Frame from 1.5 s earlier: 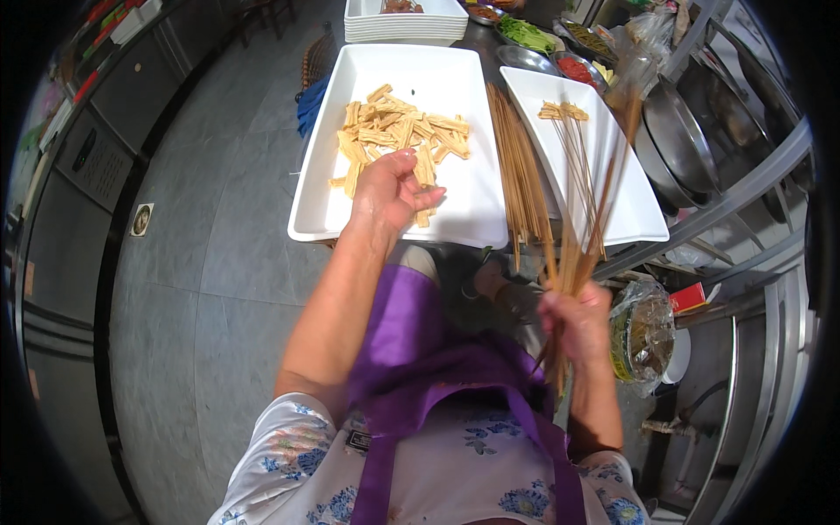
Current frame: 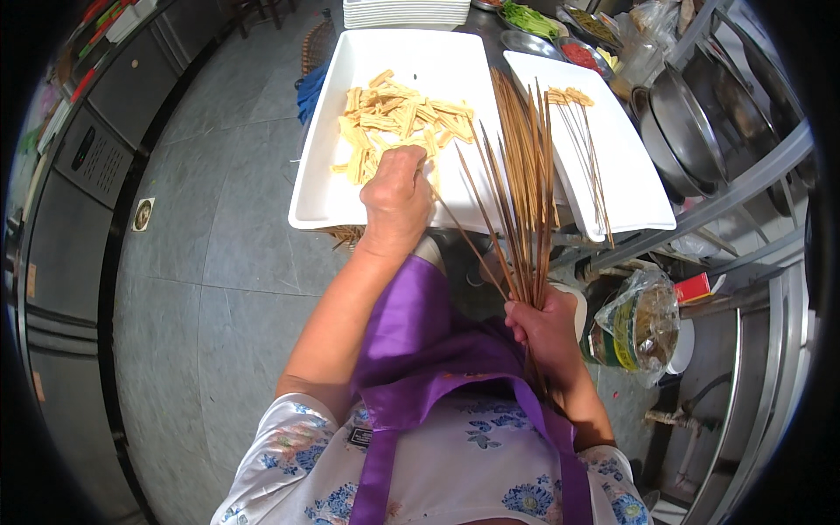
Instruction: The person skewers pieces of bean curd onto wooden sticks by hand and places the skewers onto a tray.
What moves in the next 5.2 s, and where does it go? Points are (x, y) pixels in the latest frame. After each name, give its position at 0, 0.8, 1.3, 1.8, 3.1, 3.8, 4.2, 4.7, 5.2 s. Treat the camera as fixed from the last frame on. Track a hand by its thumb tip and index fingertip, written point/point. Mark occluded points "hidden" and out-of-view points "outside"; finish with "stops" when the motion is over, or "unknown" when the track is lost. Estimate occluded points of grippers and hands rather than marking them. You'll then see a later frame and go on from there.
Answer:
bundle of wooden skewers: (528, 243) (641, 168) (660, 159) (565, 243) (546, 240) (633, 155) (660, 155) (564, 248) (535, 247)
bean curd piece: (428, 168) (557, 75) (544, 85) (544, 85) hidden hidden hidden hidden hidden
bean curd piece: hidden hidden hidden (428, 157) (434, 148) (565, 76) hidden hidden hidden
left hand: (412, 171)/(425, 154) (433, 139)/(425, 138) (423, 137)/(418, 138) (424, 160)/(422, 150) (420, 163)/(425, 152) (438, 171)/(435, 170) (422, 146)/(418, 131) (425, 170)/(424, 152) (429, 182)/(420, 161)
right hand: (509, 304)/(509, 301) (626, 216)/(625, 213) (639, 182)/(639, 183) (538, 302)/(536, 297) (526, 304)/(523, 302) (618, 186)/(619, 191) (639, 182)/(640, 184) (534, 298)/(535, 296) (513, 304)/(513, 303)

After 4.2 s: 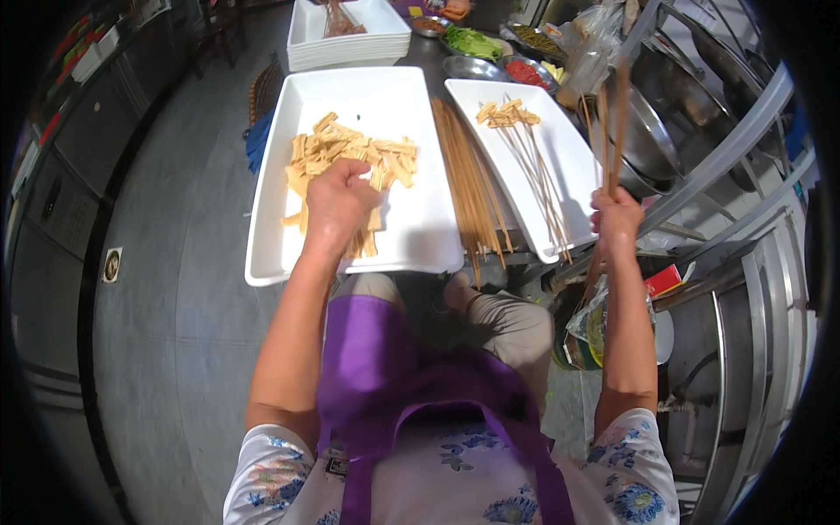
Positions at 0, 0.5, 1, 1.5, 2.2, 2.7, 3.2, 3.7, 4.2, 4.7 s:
bundle of wooden skewers: (612, 164) (519, 273) (491, 276) (487, 278) (484, 266) (603, 218) (593, 168) (575, 261) (525, 290) (488, 289)
bean curd piece: hidden (383, 213) (375, 216) (377, 213) (391, 200) (506, 112) hidden hidden hidden hidden
bean curd piece: hidden hidden hidden hidden hidden hidden hidden (381, 194) (385, 218) (366, 214)
left hand: (370, 189)/(365, 174) (374, 213)/(372, 195) (378, 225)/(368, 205) (375, 231)/(372, 214) (381, 217)/(381, 203) (396, 166)/(393, 162) (399, 170)/(393, 159) (375, 196)/(371, 177) (381, 224)/(374, 202) (366, 223)/(360, 208)
right hand: (593, 194)/(594, 195) (495, 325)/(496, 323) (475, 333)/(475, 332) (469, 333)/(470, 331) (471, 325)/(472, 321) (587, 266)/(584, 268) (583, 194)/(582, 197) (547, 295)/(540, 283) (490, 337)/(488, 343) (473, 338)/(472, 348)

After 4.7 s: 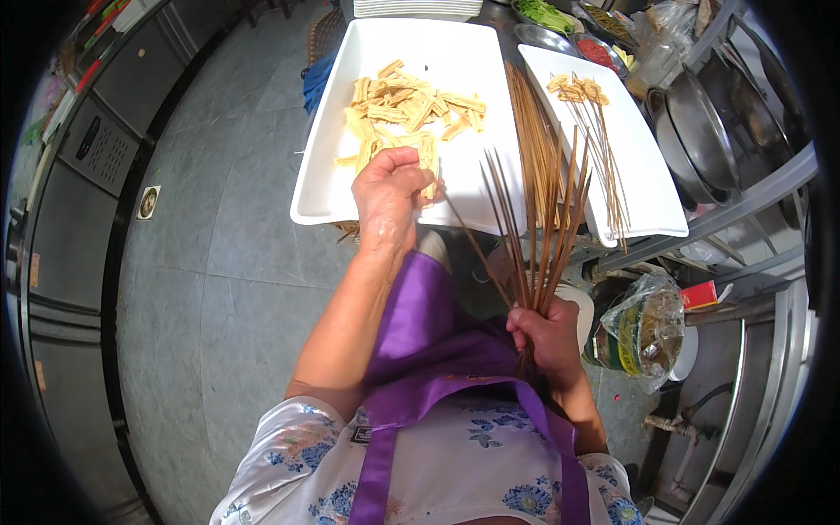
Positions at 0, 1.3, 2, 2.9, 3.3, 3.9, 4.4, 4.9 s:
bundle of wooden skewers: (541, 262) (566, 259) (653, 156) (633, 265) (543, 263) (529, 252) (531, 250) (629, 236)
bean curd piece: (427, 164) (432, 136) (599, 64) hidden hidden hidden hidden hidden
bean curd piece: hidden hidden hidden (433, 135) (450, 160) (445, 163) (464, 180) (524, 88)
left hand: (426, 173)/(421, 158) (432, 149)/(434, 136) (427, 137)/(424, 136) (436, 124)/(433, 124) (444, 169)/(440, 155) (443, 175)/(442, 164) (453, 190)/(456, 185) (437, 122)/(438, 116)
right hand: (517, 311)/(514, 321) (548, 310)/(548, 306) (636, 178)/(637, 182) (594, 291)/(590, 283) (517, 312)/(515, 312) (508, 307)/(508, 308) (512, 301)/(512, 302) (609, 285)/(609, 281)

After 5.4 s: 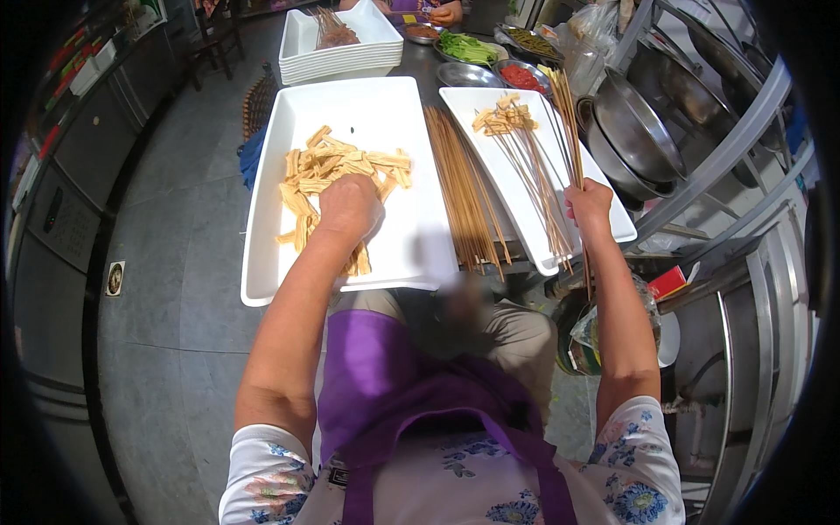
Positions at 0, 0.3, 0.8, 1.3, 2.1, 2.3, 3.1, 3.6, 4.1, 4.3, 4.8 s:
bundle of wooden skewers: (575, 168) (612, 166) (490, 291) (473, 292) (472, 301) (466, 297) (543, 272) (573, 174) (607, 170) (602, 210) (484, 282)
bean curd piece: hidden hidden (372, 222) (363, 230) (370, 235) (371, 236) (373, 161) (490, 88) hidden hidden hidden
left hand: (366, 197)/(363, 197) (362, 188)/(360, 190) (375, 226)/(371, 217) (366, 236)/(362, 224) (357, 248)/(362, 237) (356, 248)/(361, 238) (357, 174)/(360, 163) (355, 179)/(354, 171) (369, 182)/(366, 176) (366, 177)/(363, 176) (370, 214)/(374, 209)
right hand: (569, 191)/(569, 197) (595, 187)/(592, 192) (487, 337)/(485, 336) (473, 340)/(472, 342) (468, 346)/(468, 346) (464, 345)/(465, 347) (533, 320)/(535, 318) (568, 203)/(567, 211) (596, 193)/(594, 200) (579, 243)/(575, 246) (477, 325)/(478, 328)

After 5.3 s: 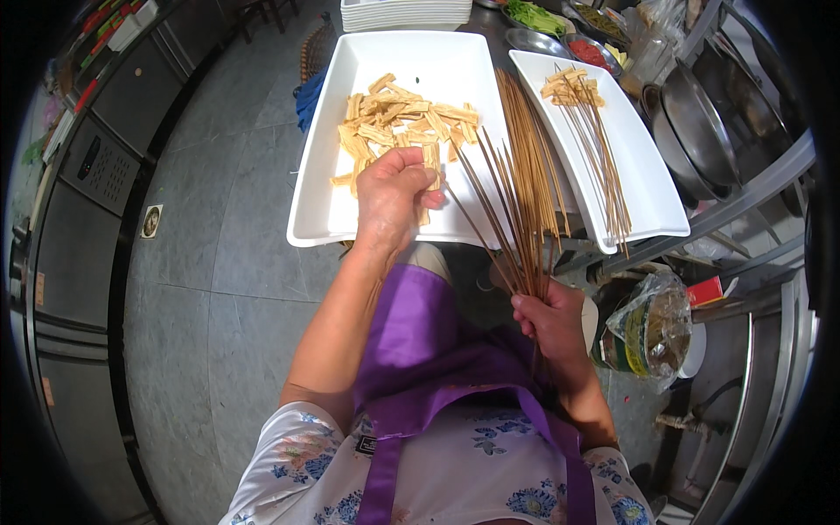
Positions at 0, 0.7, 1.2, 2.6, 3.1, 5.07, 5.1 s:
bundle of wooden skewers: (528, 252) (515, 244) (636, 242) (646, 259) (540, 258) (623, 216) (625, 208)
bean curd piece: (430, 164) (452, 188) (557, 75) (539, 84) (539, 84) hidden hidden
bean curd piece: hidden hidden hidden hidden (431, 157) (523, 77) (528, 71)
left hand: (429, 169)/(433, 158) (440, 193)/(452, 179) (427, 107)/(434, 89) (419, 113)/(423, 115) (424, 156)/(421, 144) (400, 131)/(393, 123) (394, 133)/(389, 126)
right hand: (516, 297)/(516, 299) (505, 294)/(507, 299) (612, 282)/(610, 285) (619, 290)/(611, 287) (524, 316)/(520, 314) (613, 262)/(613, 274) (616, 252)/(617, 264)

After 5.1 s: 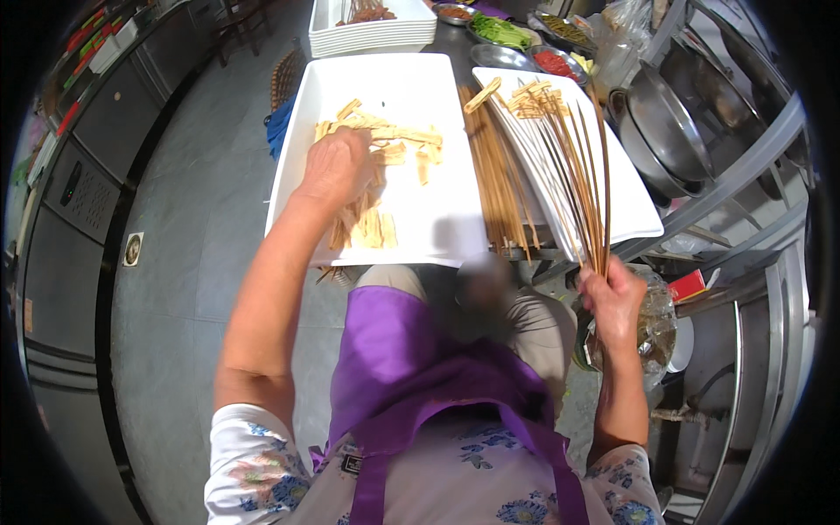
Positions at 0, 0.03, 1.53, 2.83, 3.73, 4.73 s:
bundle of wooden skewers: (593, 223) (595, 215) (489, 240) (475, 255) (530, 249) (615, 169)
bean curd piece: (483, 94) (489, 88) (508, 95) (508, 95) hidden hidden
bean curd piece: hidden hidden (403, 187) (399, 192) (420, 119) (497, 98)
left hand: (367, 155)/(360, 147) (362, 157)/(356, 150) (398, 189)/(392, 174) (377, 206)/(388, 192) (411, 133)/(413, 116) (482, 86)/(483, 85)
right hand: (585, 270)/(587, 282) (589, 259)/(590, 271) (487, 309)/(488, 313) (468, 308)/(472, 309) (552, 306)/(554, 299) (607, 185)/(609, 190)

